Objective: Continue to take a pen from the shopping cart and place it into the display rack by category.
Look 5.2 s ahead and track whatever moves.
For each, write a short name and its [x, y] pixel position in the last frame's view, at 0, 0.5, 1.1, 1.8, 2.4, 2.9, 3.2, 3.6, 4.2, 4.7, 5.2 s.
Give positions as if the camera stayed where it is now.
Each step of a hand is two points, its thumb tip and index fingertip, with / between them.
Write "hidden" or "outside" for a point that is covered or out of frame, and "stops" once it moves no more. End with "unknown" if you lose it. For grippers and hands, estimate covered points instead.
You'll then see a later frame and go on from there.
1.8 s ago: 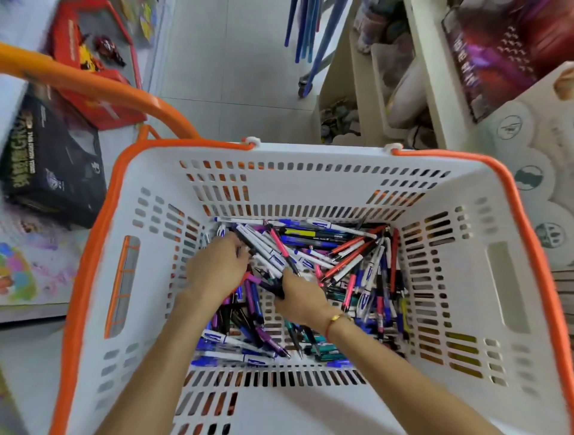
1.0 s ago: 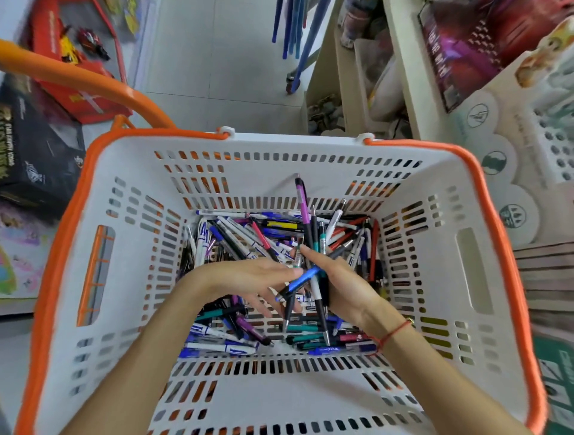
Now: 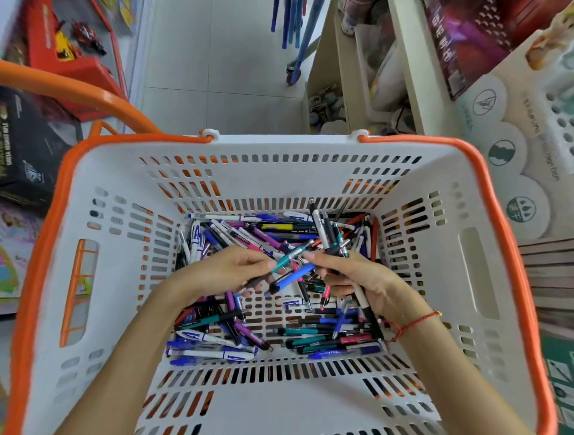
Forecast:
blue pen with black grip: [294, 276] [287, 293] [285, 282] [234, 284] hidden hidden hidden hidden hidden hidden hidden
white pen with black grip: [362, 300] [359, 306] [348, 308] [356, 302] [361, 308] [359, 300] [351, 295] [332, 315] [324, 302] [323, 298] [321, 247]
white pen with black grip: [320, 229] [305, 243] [311, 239] [297, 235] [292, 294] [275, 291] [264, 282] [239, 271] [232, 265] [233, 274] [234, 283]
teal pen with black grip: [339, 242] [324, 250] [328, 249] [329, 266] [325, 261] [341, 243] [346, 245] [299, 263] [320, 266] [321, 260] [234, 304]
teal pen with black grip: hidden hidden hidden [318, 262] [313, 262] [332, 249] [336, 254] [287, 265] [257, 260] [230, 288] [227, 301]
teal pen with black grip: [282, 263] [279, 273] [266, 292] [235, 268] [256, 268] [251, 275] [248, 280] [234, 262] hidden hidden hidden
left hand: [276, 263]/[281, 277] [277, 274]/[278, 268] [288, 267]/[298, 270] [266, 221]/[274, 233] [285, 285]/[278, 290] [290, 280]/[289, 303] [277, 271]/[288, 271] [262, 237]/[262, 245] [252, 224]/[262, 237] [274, 240]/[275, 251] [276, 245]/[285, 247]
right hand: [302, 257]/[316, 271] [296, 283]/[299, 282] [293, 257]/[315, 276] [302, 250]/[291, 259] [298, 284]/[303, 285] [314, 242]/[306, 255] [329, 241]/[316, 242] [281, 258]/[274, 274] [307, 238]/[293, 269] [312, 231]/[304, 264] [315, 229]/[304, 242]

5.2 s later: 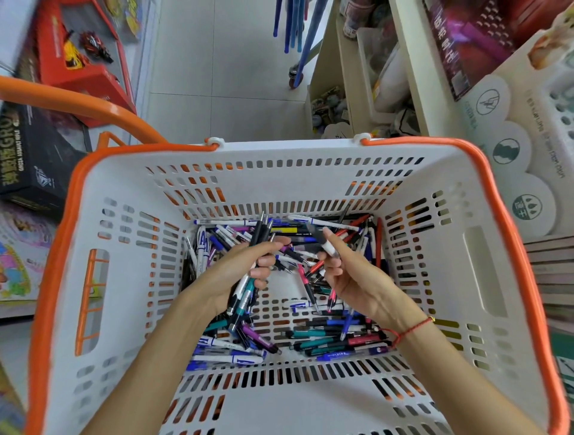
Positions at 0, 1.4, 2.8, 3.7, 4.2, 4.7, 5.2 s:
blue pen with black grip: hidden [272, 275] outside outside outside outside outside
white pen with black grip: [328, 247] [292, 258] hidden outside outside outside outside
white pen with black grip: [244, 283] [261, 285] outside outside outside outside outside
teal pen with black grip: [244, 303] [288, 273] outside outside hidden outside hidden
teal pen with black grip: [237, 300] [282, 281] outside outside outside outside outside
left hand: [284, 245]/[293, 247] [279, 238]/[296, 243] outside unknown
right hand: [323, 229]/[312, 242] [293, 265]/[301, 267] unknown

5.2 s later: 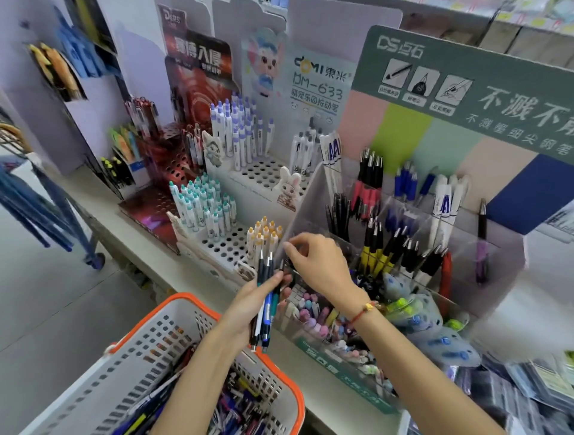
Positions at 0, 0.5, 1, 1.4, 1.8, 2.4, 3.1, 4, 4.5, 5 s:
blue pen with black grip: [267, 305] [264, 297] [269, 318] [273, 323] [256, 303] [288, 292] [464, 182] [548, 282] [504, 269] [444, 298]
white pen with black grip: [259, 309] [257, 303] [263, 313] [268, 316] [248, 306] [276, 299] [333, 262] [380, 281] [361, 284] [367, 253]
teal pen with black grip: [275, 296] [314, 260] [296, 255] hidden hidden hidden hidden hidden hidden hidden
teal pen with black grip: [285, 310] [258, 309] [258, 301] [267, 308] [316, 240] hidden hidden hidden hidden hidden
left hand: [286, 274]/[293, 277] [275, 267]/[286, 264] [276, 274]/[275, 282] [299, 288]/[295, 295] [267, 274]/[282, 273] [299, 278]/[314, 266] [338, 238]/[353, 226] [371, 254]/[396, 255] [356, 253]/[379, 252] [354, 232]/[363, 222]
right hand: [285, 241]/[285, 244] [338, 221]/[328, 230] [298, 241]/[300, 245] [280, 255]/[282, 268] [329, 217]/[326, 215] [307, 243]/[304, 259] [505, 173]/[488, 174] outside [559, 256]/[546, 264] [463, 259]/[447, 269]

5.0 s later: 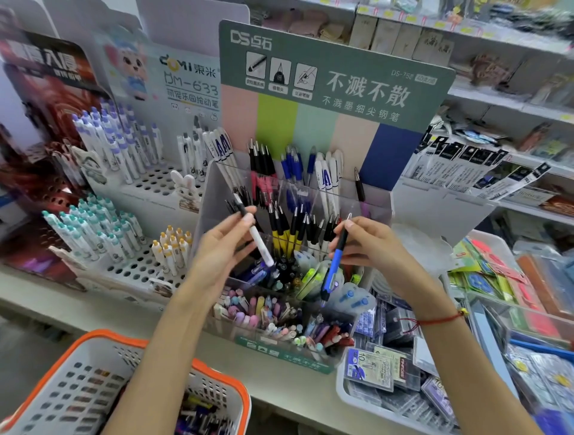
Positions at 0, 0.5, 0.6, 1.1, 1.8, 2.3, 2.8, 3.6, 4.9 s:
blue pen with black grip: [336, 258] [370, 250] [375, 250] [382, 249] [387, 236] [345, 225] [278, 226] [276, 227] [414, 200]
white pen with black grip: [257, 237] [291, 219] [300, 219] [322, 231] [321, 236] stops
left hand: [251, 219]/[258, 209] [285, 210]/[277, 197] [294, 209]/[287, 199] [328, 230]/[320, 208] [324, 221]/[326, 205] [201, 247]/[201, 231] [207, 265]/[200, 258] [240, 206]/[246, 201] [291, 208]/[295, 206]
right hand: [345, 221]/[334, 233] [383, 206]/[373, 218] [389, 208]/[378, 220] [395, 210]/[385, 221] [409, 200]/[397, 209] [364, 191]/[354, 199] [293, 193]/[287, 202] [303, 204]/[291, 209] [417, 195]/[409, 194]

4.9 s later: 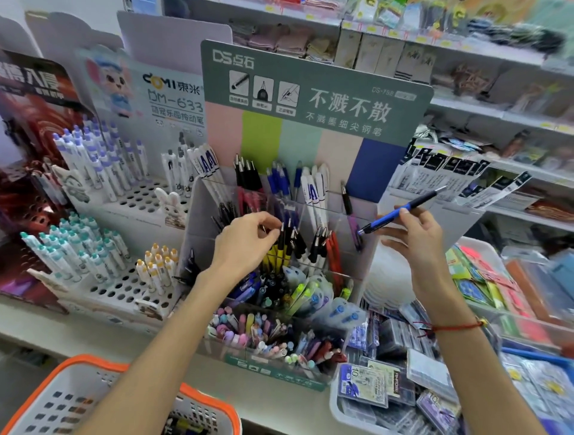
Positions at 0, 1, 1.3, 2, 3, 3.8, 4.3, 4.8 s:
blue pen with black grip: [399, 213] [301, 139] [331, 149] [283, 180] [273, 181] hidden hidden hidden
left hand: [278, 223]/[282, 221] [199, 213]/[207, 181] [232, 205]/[256, 166] [251, 196]/[272, 168] [240, 198]/[250, 174] outside outside outside
right hand: [402, 208]/[395, 207] [298, 135]/[291, 137] [333, 144]/[334, 135] [286, 174]/[299, 185] [297, 162]/[296, 158] outside outside outside

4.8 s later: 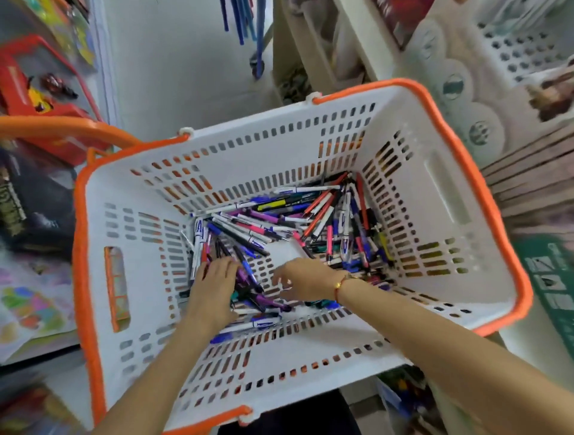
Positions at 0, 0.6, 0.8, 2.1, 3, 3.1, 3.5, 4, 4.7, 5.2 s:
bunch of blue, white, purple and black pens: hidden [226, 288] [226, 285] [247, 244] [269, 279] [272, 288] [273, 290] [278, 294] [273, 294] [271, 295]
left hand: [240, 310]/[237, 259] [208, 280]/[224, 262] [208, 265]/[224, 257] [241, 226]/[249, 219] [278, 262]/[282, 250] [282, 271]/[300, 263] [285, 273]/[298, 275] [284, 275]/[305, 273] stops
right hand: [277, 294]/[274, 279] [234, 315]/[249, 304] [240, 311]/[257, 315] [278, 257]/[279, 271] [289, 217]/[285, 239] [280, 228]/[274, 241] [280, 248]/[272, 245] [280, 257]/[274, 258] [276, 226]/[268, 237] [273, 247]/[279, 260]

